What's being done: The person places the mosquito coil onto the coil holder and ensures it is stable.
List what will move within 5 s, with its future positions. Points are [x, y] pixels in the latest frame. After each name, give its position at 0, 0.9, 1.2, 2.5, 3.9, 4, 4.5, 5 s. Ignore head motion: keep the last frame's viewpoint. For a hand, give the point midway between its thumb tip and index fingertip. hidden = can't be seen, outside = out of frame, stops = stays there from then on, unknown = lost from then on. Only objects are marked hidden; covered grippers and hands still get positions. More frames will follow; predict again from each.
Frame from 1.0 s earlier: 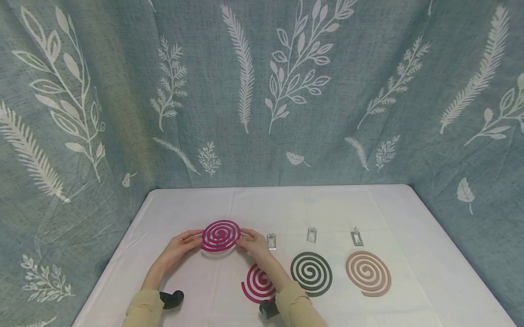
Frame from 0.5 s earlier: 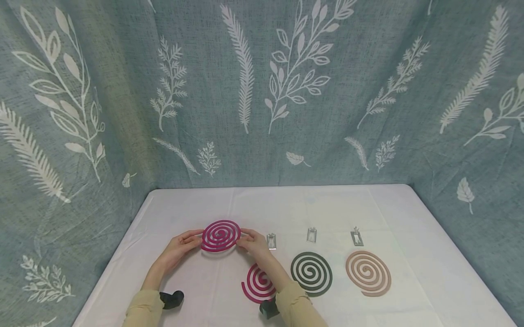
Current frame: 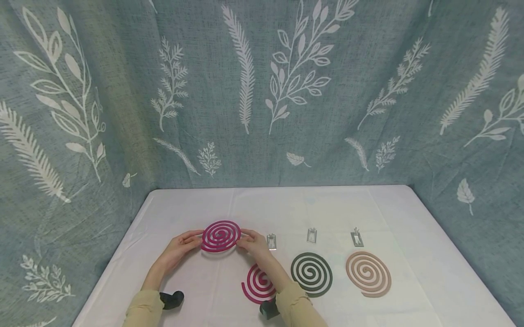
left hand: [195, 233] [196, 233] [194, 232] [194, 232] [187, 229] [186, 230] [197, 223] [230, 232]
right hand: [229, 234] [228, 233] [229, 234] [229, 234] [233, 237] [235, 239] [244, 243] [260, 244]

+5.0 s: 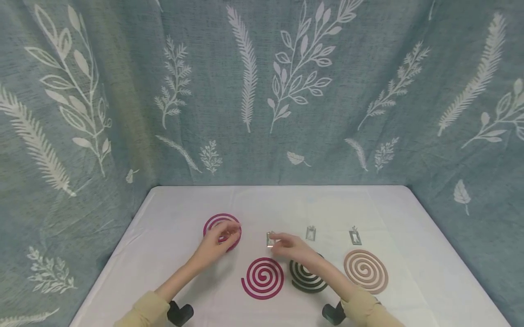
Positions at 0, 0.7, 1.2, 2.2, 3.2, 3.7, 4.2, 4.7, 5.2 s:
magenta mosquito coil: [264, 278] [264, 278] [264, 278] [265, 277] [265, 272] [267, 260] [269, 245] [272, 226] [273, 215]
left hand: [231, 229] [241, 260] [242, 271] [244, 270] [242, 264] [244, 250] [245, 235] [244, 219] [243, 214]
right hand: [260, 241] [274, 253] [271, 265] [269, 270] [270, 266] [271, 253] [274, 238] [276, 223] [281, 215]

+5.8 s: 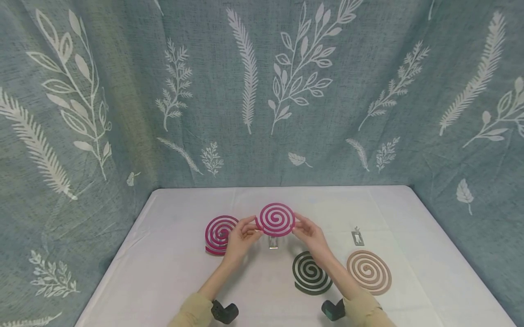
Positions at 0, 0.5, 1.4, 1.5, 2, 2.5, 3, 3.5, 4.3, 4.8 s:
magenta mosquito coil: [276, 220] [276, 224] [275, 230] stops
left hand: [249, 222] [249, 227] [251, 236] stops
right hand: [282, 219] [281, 223] [280, 227] stops

